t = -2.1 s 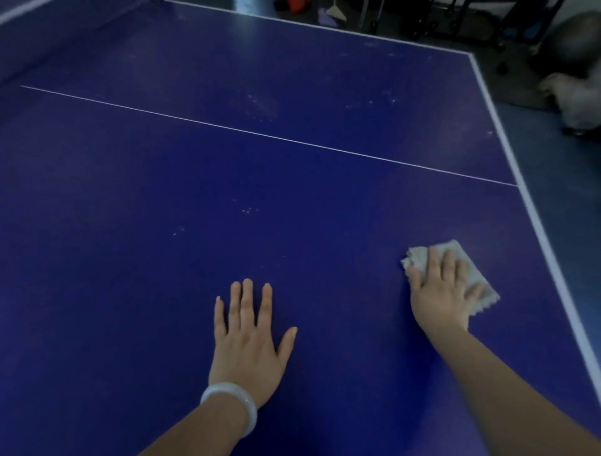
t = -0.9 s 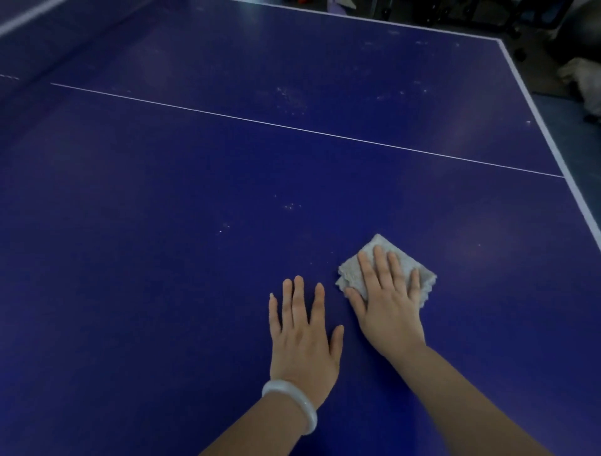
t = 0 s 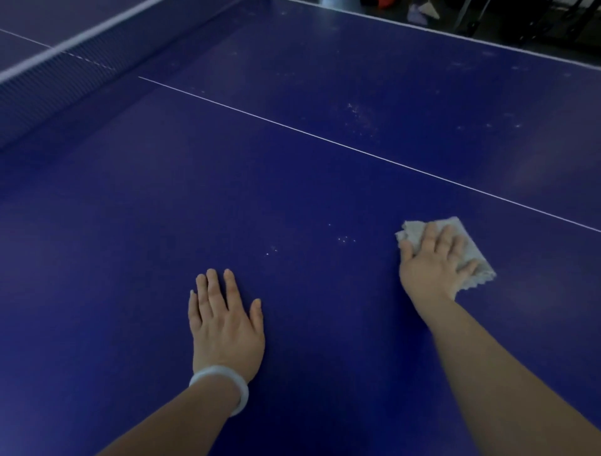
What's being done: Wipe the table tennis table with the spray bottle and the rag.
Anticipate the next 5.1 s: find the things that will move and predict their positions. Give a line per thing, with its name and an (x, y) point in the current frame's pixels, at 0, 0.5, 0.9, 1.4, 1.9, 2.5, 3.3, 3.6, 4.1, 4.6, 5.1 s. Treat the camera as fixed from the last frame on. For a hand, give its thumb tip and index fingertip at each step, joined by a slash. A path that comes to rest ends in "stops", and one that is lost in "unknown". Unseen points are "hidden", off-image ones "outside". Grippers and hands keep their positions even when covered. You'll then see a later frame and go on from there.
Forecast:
folded light gray rag: (445, 253) (408, 193) (403, 190) (343, 223) (291, 245) (286, 262) (379, 373) (270, 344) (269, 290) (285, 255) (273, 218)
left hand: (253, 300)/(223, 272) (253, 300)/(223, 271) (253, 298)/(223, 268) (253, 299)/(223, 269) (252, 302)/(221, 271) (183, 335)/(181, 288) (185, 334)/(181, 289) (176, 334)/(176, 286) (90, 302)/(85, 261) stops
right hand: (408, 241)/(434, 225) (375, 187)/(396, 174) (373, 188)/(391, 172) (313, 237)/(320, 207) (259, 257)/(274, 223) (250, 258)/(278, 232) (336, 359)/(376, 333) (228, 348)/(264, 315) (232, 280)/(268, 256) (252, 244)/(284, 224) (240, 208)/(269, 195)

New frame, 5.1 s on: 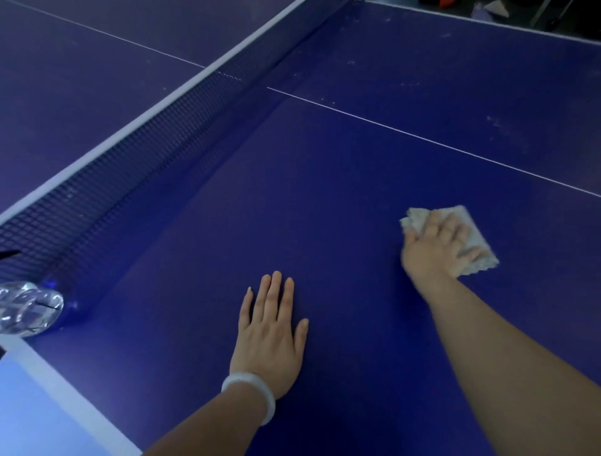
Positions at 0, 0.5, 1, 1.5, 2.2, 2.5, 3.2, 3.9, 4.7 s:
folded light gray rag: (449, 240) (553, 361) (457, 361) outside outside outside outside outside outside
left hand: (302, 318)/(286, 278) (304, 320)/(287, 280) (347, 390)/(324, 341) outside/(347, 392) outside/(343, 391) outside/(349, 398) outside outside outside
right hand: (412, 228)/(437, 215) (504, 331)/(539, 319) (409, 366)/(434, 322) outside outside outside outside outside outside

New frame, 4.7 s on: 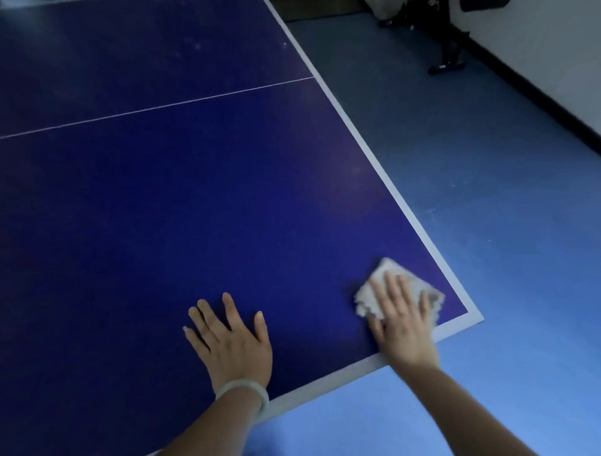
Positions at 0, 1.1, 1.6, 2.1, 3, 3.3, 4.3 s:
folded light gray rag: (399, 296) (417, 235) (467, 237) (497, 159) (414, 51) (385, 35) (293, 62)
left hand: (258, 317)/(222, 302) (260, 302)/(223, 298) (410, 229)/(398, 225) (461, 173)/(458, 179) (383, 72)/(378, 79) (371, 63)/(368, 70) (293, 100)/(280, 113)
right hand: (373, 314)/(376, 284) (410, 248)/(416, 218) (459, 230)/(458, 229) (492, 155)/(484, 154) (409, 48)/(408, 50) (379, 31)/(376, 37) (293, 63)/(274, 66)

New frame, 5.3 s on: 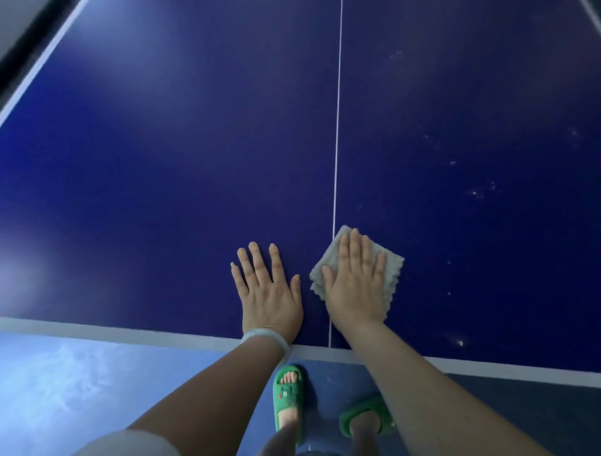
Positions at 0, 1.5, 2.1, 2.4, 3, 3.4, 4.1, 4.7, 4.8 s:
folded light gray rag: (357, 273) (465, 312) (436, 281) (454, 246) (380, 217) (490, 224) (443, 292) (511, 329) (565, 332)
left hand: (292, 272)/(267, 245) (360, 268)/(327, 244) (355, 267)/(323, 246) (354, 266)/(322, 246) (356, 267)/(324, 246) (358, 268)/(326, 247) (356, 269)/(325, 248) (454, 269)/(425, 236) (468, 272)/(428, 241)
right hand: (330, 263)/(352, 234) (444, 310)/(444, 278) (417, 293)/(402, 263) (433, 246)/(434, 218) (357, 222)/(354, 192) (468, 213)/(486, 194) (417, 298)/(419, 264) (484, 331)/(487, 295) (539, 330)/(541, 298)

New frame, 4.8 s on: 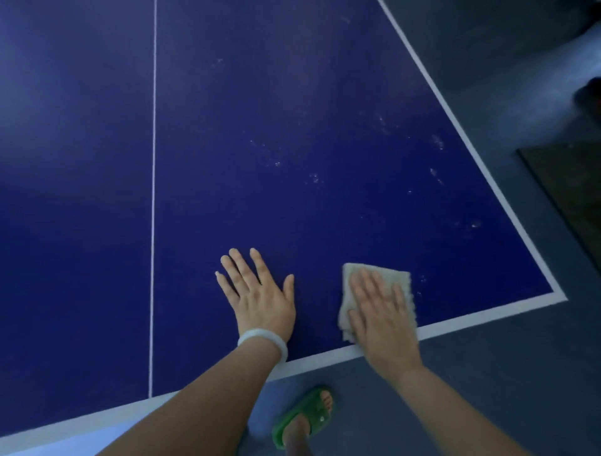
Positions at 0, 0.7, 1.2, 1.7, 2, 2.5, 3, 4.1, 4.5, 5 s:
folded light gray rag: (377, 304) (405, 263) (389, 249) (400, 223) (403, 220) (445, 215) (462, 175) (474, 233) (494, 263) (529, 270)
left hand: (287, 272)/(249, 250) (285, 272)/(246, 252) (284, 272)/(246, 254) (285, 272)/(249, 254) (358, 242)/(332, 219) (367, 241)/(334, 226) stops
right hand: (357, 308)/(359, 277) (384, 258)/(395, 232) (367, 248)/(376, 222) (383, 227)/(383, 200) (384, 225)/(382, 197) (430, 221)/(419, 198) (446, 168)/(450, 151) (456, 239)/(449, 213) (475, 265)/(474, 237) (510, 273)/(508, 247)

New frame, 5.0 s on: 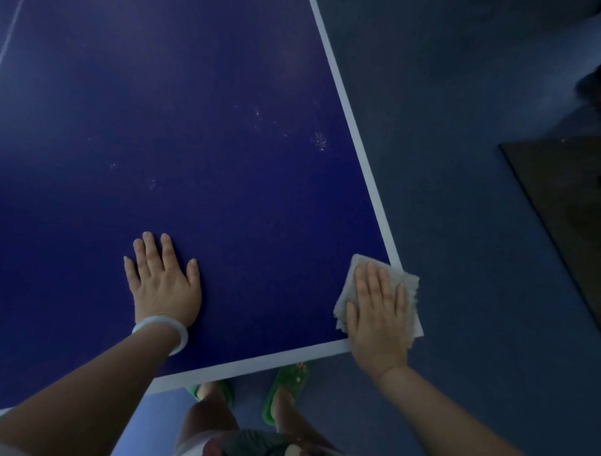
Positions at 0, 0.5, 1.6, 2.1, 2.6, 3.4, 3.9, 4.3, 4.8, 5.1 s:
folded light gray rag: (377, 300) (360, 232) (243, 235) (241, 231) (197, 189) (121, 145) (23, 161) (92, 190) (162, 230) (242, 208)
left hand: (189, 260)/(159, 238) (190, 259)/(158, 237) (187, 260)/(159, 242) (45, 241)/(12, 225) (40, 242)/(17, 228) (52, 247)/(28, 233) (51, 247)/(26, 233) (50, 246)/(28, 233) (40, 244)/(16, 230) (52, 242)/(15, 225)
right hand: (354, 303)/(364, 270) (340, 233)/(343, 204) (220, 243)/(230, 211) (215, 228)/(237, 203) (175, 188)/(189, 162) (98, 151)/(104, 126) outside (71, 205)/(72, 178) (143, 245)/(145, 214) (224, 212)/(236, 184)

